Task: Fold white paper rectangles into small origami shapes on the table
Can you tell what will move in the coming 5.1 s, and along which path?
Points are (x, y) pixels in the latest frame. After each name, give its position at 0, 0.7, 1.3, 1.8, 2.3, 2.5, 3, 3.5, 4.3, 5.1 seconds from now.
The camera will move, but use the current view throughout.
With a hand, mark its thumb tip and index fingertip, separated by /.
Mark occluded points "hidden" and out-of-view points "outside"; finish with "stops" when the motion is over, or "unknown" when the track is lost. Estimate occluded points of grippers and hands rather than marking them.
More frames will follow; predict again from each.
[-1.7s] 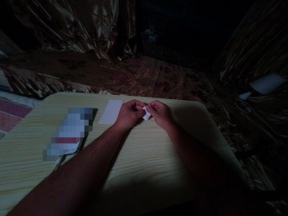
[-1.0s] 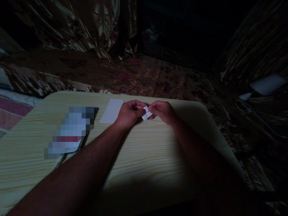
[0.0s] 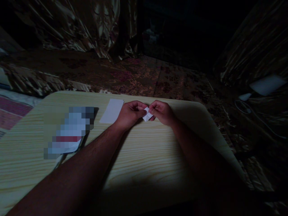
left hand: (149, 111)/(147, 108) (148, 110)/(146, 109) (148, 110)/(146, 109) (148, 110)/(146, 110) (146, 107)/(145, 108) (145, 106)/(144, 107) stops

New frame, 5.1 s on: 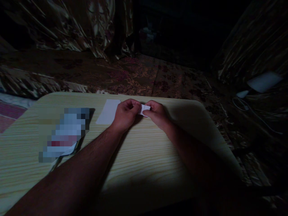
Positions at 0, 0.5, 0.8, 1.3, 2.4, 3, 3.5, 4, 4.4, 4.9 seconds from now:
right hand: (144, 112)/(145, 109) (144, 111)/(146, 111) (144, 111)/(146, 111) (144, 111)/(147, 111) (143, 112)/(143, 112) (143, 114)/(144, 115) (142, 113)/(143, 114) (141, 114)/(143, 114) (138, 108)/(140, 109) (139, 107)/(140, 109)

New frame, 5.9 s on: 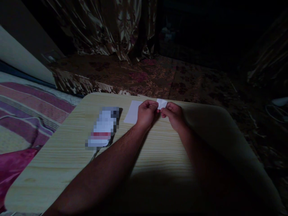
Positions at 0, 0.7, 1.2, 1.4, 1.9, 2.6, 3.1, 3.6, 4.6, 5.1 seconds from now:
small folded white paper: (162, 104) (160, 107) (159, 108) (159, 107) (159, 107) (159, 107) (159, 107) (158, 106) (155, 105) (158, 103)
left hand: (159, 104)/(157, 105) (162, 107)/(160, 108) (161, 107)/(160, 108) (160, 107)/(160, 109) (161, 105)/(160, 109) (161, 105)/(161, 108) (161, 104)/(160, 108) (160, 103)/(159, 108) (161, 104)/(160, 101) (161, 107)/(158, 99)
right hand: (161, 109)/(162, 109) (162, 109)/(164, 112) (164, 108)/(165, 104) (164, 108)/(164, 105) (163, 108)/(165, 105) (163, 107)/(165, 105) (163, 106)/(164, 104) (163, 107)/(164, 104) (161, 108)/(162, 106) (162, 107)/(162, 104)

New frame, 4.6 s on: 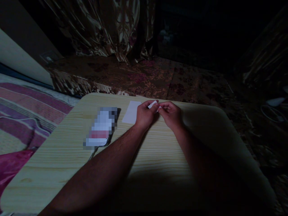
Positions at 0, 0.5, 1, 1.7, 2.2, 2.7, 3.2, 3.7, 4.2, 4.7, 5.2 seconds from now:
left hand: (159, 103)/(158, 101) (159, 107)/(156, 99) (158, 107)/(156, 99) (159, 107)/(156, 101) (160, 108)/(158, 109) stops

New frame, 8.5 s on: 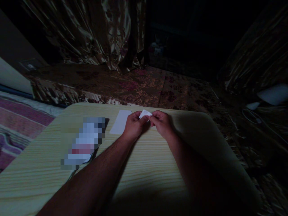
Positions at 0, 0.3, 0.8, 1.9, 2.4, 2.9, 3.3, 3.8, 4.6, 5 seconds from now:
small folded white paper: (145, 115) (146, 114) (145, 115) (147, 119) (148, 122) (149, 126) (151, 126) stops
left hand: (149, 117)/(148, 117) (150, 116)/(149, 117) (148, 117)/(148, 118) (148, 116)/(147, 114) (148, 118)/(147, 116) (150, 120)/(149, 118) (152, 123)/(149, 118) stops
right hand: (150, 117)/(151, 118) (151, 116)/(152, 119) (152, 115)/(151, 115) (151, 117)/(151, 114) (151, 119)/(150, 116) (152, 120)/(152, 119) (153, 120)/(153, 119) (153, 122)/(153, 120) (152, 120)/(152, 120) (151, 119)/(152, 120)

